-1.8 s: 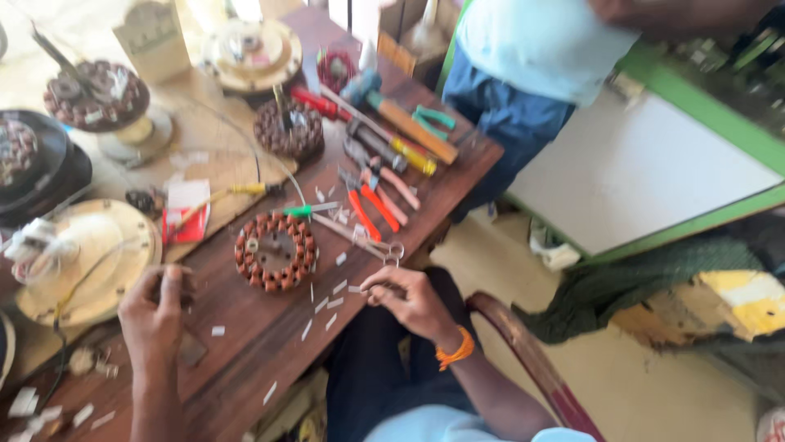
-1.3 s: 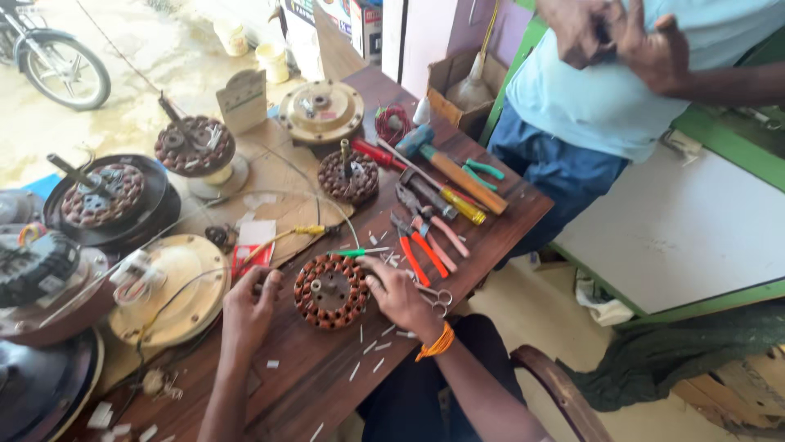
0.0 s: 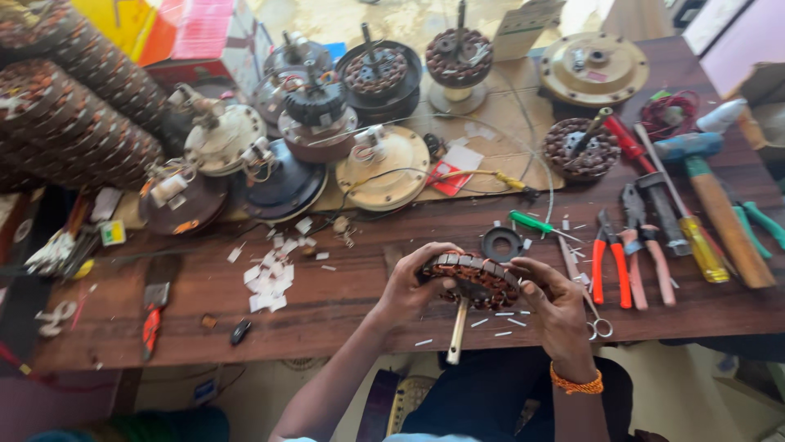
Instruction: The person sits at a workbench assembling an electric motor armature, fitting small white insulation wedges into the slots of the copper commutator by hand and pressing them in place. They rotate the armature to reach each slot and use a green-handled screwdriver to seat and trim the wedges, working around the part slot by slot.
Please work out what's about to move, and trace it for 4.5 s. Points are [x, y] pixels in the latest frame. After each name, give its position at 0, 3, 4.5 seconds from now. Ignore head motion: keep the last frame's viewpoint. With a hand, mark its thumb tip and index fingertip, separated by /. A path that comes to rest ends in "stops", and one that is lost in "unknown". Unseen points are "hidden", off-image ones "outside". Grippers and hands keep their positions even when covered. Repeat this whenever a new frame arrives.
copper-wound motor armature with shaft: [472, 279] hidden [486, 259]
right hand: [525, 285]/[515, 264] [512, 257]/[520, 249] [502, 269]/[500, 250]

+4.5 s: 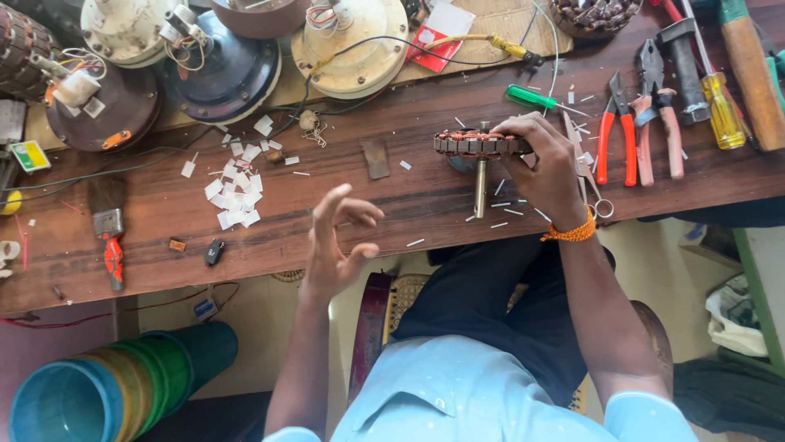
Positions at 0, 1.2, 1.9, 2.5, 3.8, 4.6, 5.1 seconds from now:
small white insulation wedge: hidden [524, 259] [493, 270] [521, 265] [534, 172] [506, 178] [495, 166]
left hand: [381, 253]/[348, 183] [504, 288]/[520, 265] [489, 270]/[482, 278] [499, 259]/[493, 251] [483, 165]/[467, 127] [483, 167]/[489, 97] [493, 153]/[483, 78]
right hand: [499, 156]/[498, 132] [531, 264]/[510, 267] [487, 280]/[492, 265] [527, 266]/[526, 261] [539, 171]/[535, 168] [512, 170]/[518, 168] [501, 161]/[504, 161]

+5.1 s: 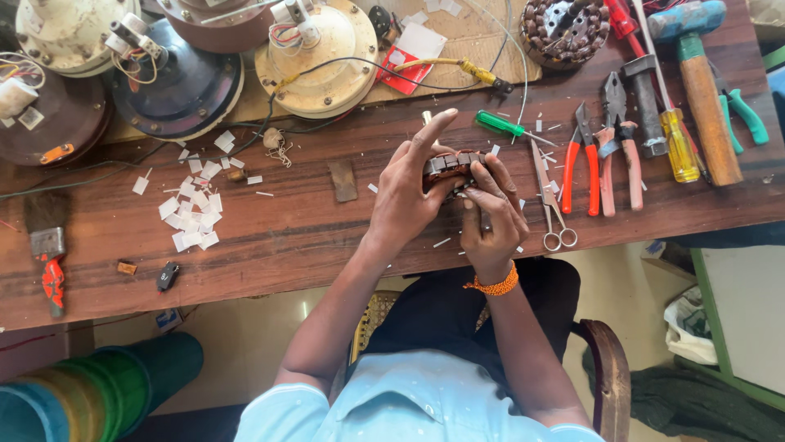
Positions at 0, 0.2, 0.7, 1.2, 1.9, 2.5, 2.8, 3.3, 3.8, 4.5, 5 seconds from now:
copper-wound motor armature with shaft: [451, 167] [456, 169] [453, 161] [459, 172] [458, 184] [460, 181] [456, 183] [452, 186] [450, 185] [454, 180] [455, 177]
small white insulation wedge: [462, 194] [465, 198] [465, 193] [466, 208] [460, 220] [453, 217] [445, 219] [442, 218] [440, 216] [478, 176] [476, 177]
left hand: [461, 182]/[450, 110] [457, 186]/[452, 126] [448, 177]/[457, 136] [452, 186]/[466, 153] [458, 191]/[461, 158] [452, 196]/[461, 163] [447, 198]/[458, 167] [445, 201]/[454, 169] [441, 201]/[447, 169] [455, 186]/[459, 155] [465, 184]/[468, 152]
right hand: [469, 189]/[472, 189] [468, 193]/[474, 194] [468, 189]/[474, 183] [469, 198]/[477, 198] [463, 209]/[475, 215] [454, 214]/[468, 216] [445, 213]/[456, 213] [441, 215]/[453, 212] [440, 214]/[451, 209] [482, 176]/[493, 173] [484, 175]/[480, 171]

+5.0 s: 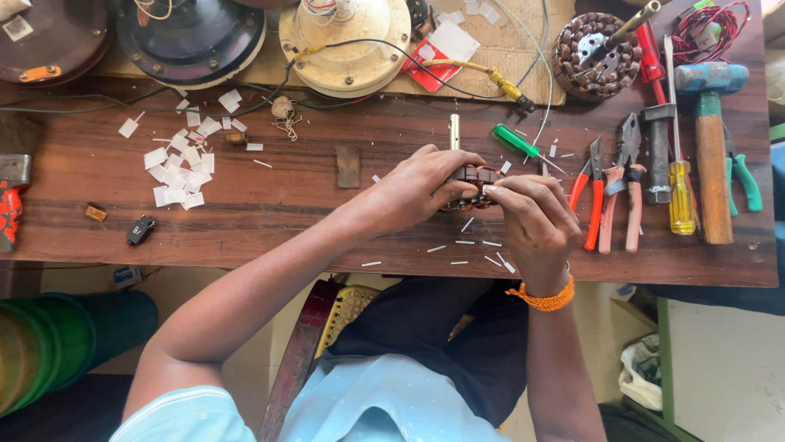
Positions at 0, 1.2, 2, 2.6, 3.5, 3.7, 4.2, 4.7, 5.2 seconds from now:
copper-wound motor armature with shaft: [464, 185] [473, 184] [475, 190] [469, 189] [461, 200] [461, 201] [460, 199] [451, 195] [438, 194]
green-handled screwdriver: [522, 145] [522, 145] [522, 145] [522, 145] [557, 200] [543, 209] [532, 202] [587, 209] [576, 234]
small white insulation wedge: [487, 189] [481, 184] [482, 193] [476, 195] [473, 215] [473, 216] [476, 213] [454, 202] [440, 199]
left hand: [472, 194]/[481, 163] [465, 199]/[485, 162] [458, 210]/[483, 176] [468, 225]/[481, 164] [475, 227]/[463, 191] [473, 227]/[463, 190] [477, 227]/[467, 189] [457, 205]/[449, 176] [444, 201]/[439, 171]
right hand: [495, 189]/[492, 184] [491, 193]/[490, 182] [500, 217]/[483, 189] [530, 159]/[535, 135] [511, 200]/[548, 185] [499, 202]/[534, 185] [493, 194]/[521, 181] [568, 199]/[571, 176] [628, 211]/[611, 183]

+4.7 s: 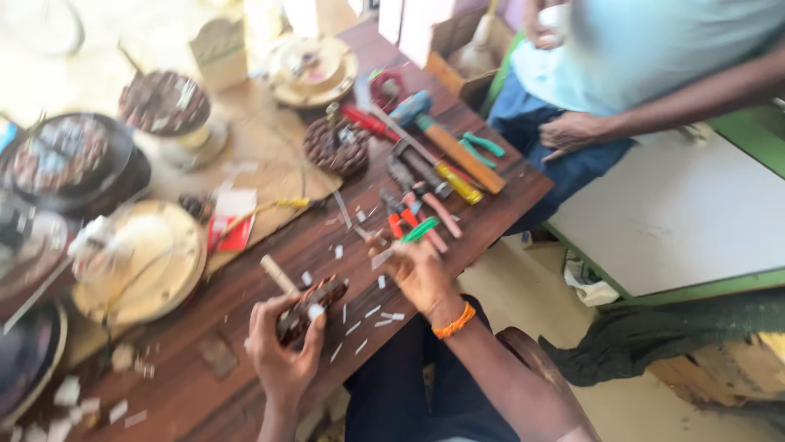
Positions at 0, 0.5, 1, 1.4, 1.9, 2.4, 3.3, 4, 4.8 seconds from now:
green-handled screwdriver: [413, 235] [423, 256] [428, 248] [363, 304] [375, 286] [370, 287] [366, 303] [373, 319] [370, 334]
small white insulation wedge: [315, 312] [312, 313] [305, 303] [316, 303] [328, 312] [329, 305] [330, 313] [332, 327] [333, 329]
left hand: [320, 312]/[296, 298] [316, 312]/[293, 296] [308, 308]/[286, 289] [307, 314]/[294, 293] [331, 317]/[304, 303] [330, 317]/[298, 300] [333, 319]/[303, 307] [339, 330]/[303, 304] [337, 330]/[307, 309]
right hand: [395, 240]/[386, 224] [434, 218]/[409, 210] [411, 241]/[415, 225] [335, 311]/[331, 294] [339, 306]/[328, 273] [338, 307]/[327, 269] [333, 314]/[324, 275] [334, 333]/[330, 290] [339, 323]/[330, 291]

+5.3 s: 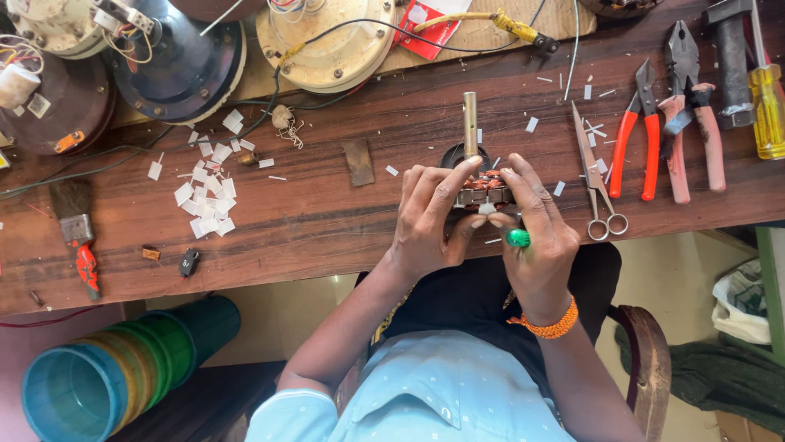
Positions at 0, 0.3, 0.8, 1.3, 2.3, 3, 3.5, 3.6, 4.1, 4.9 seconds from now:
copper-wound motor armature with shaft: [478, 193] [478, 192] [480, 189] [485, 183] [482, 175] [478, 184] [478, 183] [478, 184] [478, 191] [482, 192]
green-handled screwdriver: [516, 238] [515, 240] [512, 232] [570, 151] [493, 139] stops
small white insulation wedge: [487, 209] [485, 210] [488, 204] [484, 196] [490, 184] [486, 196] [488, 195] [487, 195] [488, 202] [489, 205]
left hand: [487, 215]/[473, 161] [489, 214]/[475, 163] [487, 207]/[478, 164] [467, 189]/[477, 158] [475, 175]/[488, 151] [487, 205]/[472, 163] [488, 197]/[473, 162] [488, 198]/[473, 162] [489, 203]/[475, 167] [484, 205]/[478, 175]
right hand: [493, 204]/[510, 168] [498, 207]/[510, 170] [498, 198]/[511, 165] [546, 156]/[567, 117] [500, 193]/[495, 143] [488, 207]/[488, 155] [486, 203]/[489, 152] [485, 203]/[489, 153] [487, 208]/[491, 160] [496, 206]/[490, 159]

